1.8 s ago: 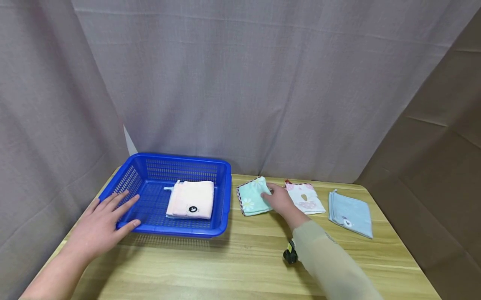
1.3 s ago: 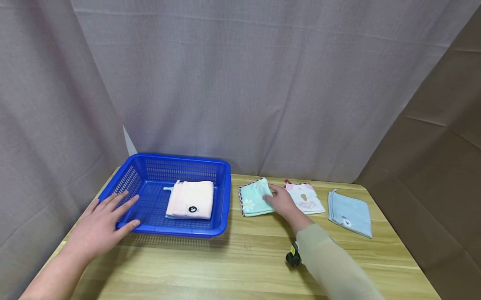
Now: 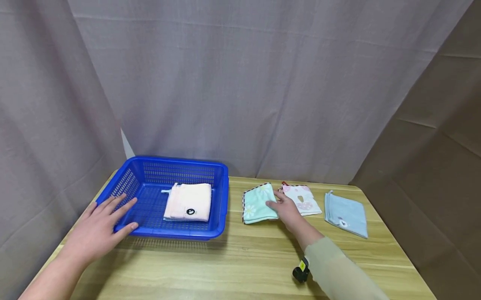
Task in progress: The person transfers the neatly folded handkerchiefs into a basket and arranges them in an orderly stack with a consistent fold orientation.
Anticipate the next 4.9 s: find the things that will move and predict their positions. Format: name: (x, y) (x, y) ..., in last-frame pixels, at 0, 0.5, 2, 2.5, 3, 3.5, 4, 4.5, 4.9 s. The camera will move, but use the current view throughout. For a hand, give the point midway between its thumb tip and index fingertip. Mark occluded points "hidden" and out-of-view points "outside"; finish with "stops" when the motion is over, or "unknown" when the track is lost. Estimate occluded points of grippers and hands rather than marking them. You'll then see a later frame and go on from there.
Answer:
mint green floral handkerchief: (259, 203) (261, 203) (257, 197) (253, 191) (250, 189) (237, 188) (227, 189) (218, 190) (210, 191)
right hand: (277, 195) (280, 195) (275, 188) (271, 182) (268, 179) (256, 179) (246, 180) (237, 180) (230, 180)

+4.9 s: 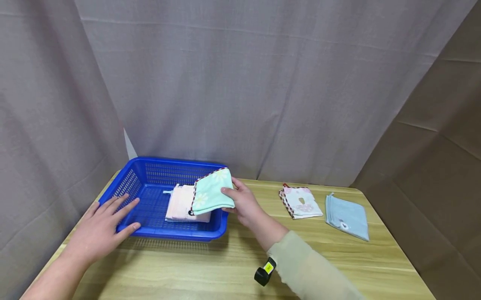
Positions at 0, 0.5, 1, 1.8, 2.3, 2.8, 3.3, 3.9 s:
mint green floral handkerchief: (212, 192) (206, 191) (199, 190) (190, 189) (187, 191) stops
right hand: (232, 181) (225, 181) (218, 180) (209, 179) (205, 180) (203, 181) stops

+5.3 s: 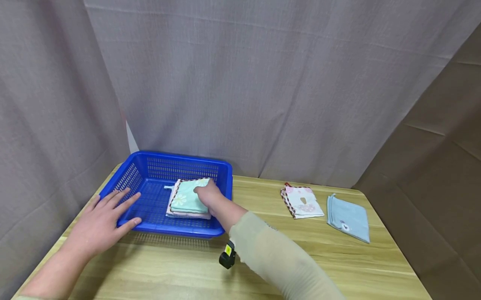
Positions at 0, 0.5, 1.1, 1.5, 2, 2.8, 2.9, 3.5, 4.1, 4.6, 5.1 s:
right hand: (213, 184) (210, 182) (202, 184) (194, 187) (190, 190) unknown

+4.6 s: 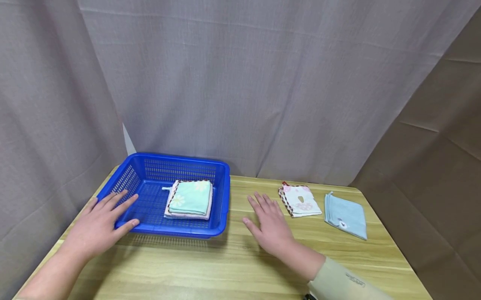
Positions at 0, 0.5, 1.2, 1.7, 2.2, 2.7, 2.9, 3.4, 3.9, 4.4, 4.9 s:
right hand: (254, 206) (269, 208) (283, 210) (290, 208) (298, 203) (302, 201) (303, 201) (311, 199) (313, 197) (315, 197) (314, 201)

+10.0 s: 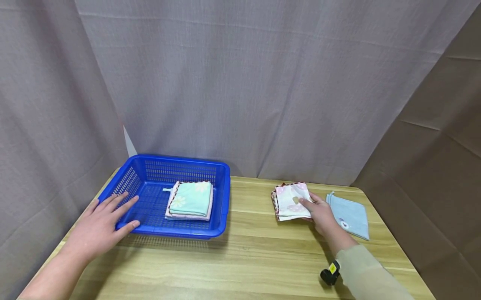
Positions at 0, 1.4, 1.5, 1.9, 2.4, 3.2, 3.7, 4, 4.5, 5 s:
white and pink patterned handkerchief: (292, 202) (281, 199) (280, 199) (277, 196) (272, 193) (261, 189) (251, 188) (244, 187) (234, 188) (226, 188)
right hand: (310, 194) (299, 191) (299, 190) (295, 188) (290, 184) (279, 181) (269, 179) (263, 179) (252, 179) (244, 179)

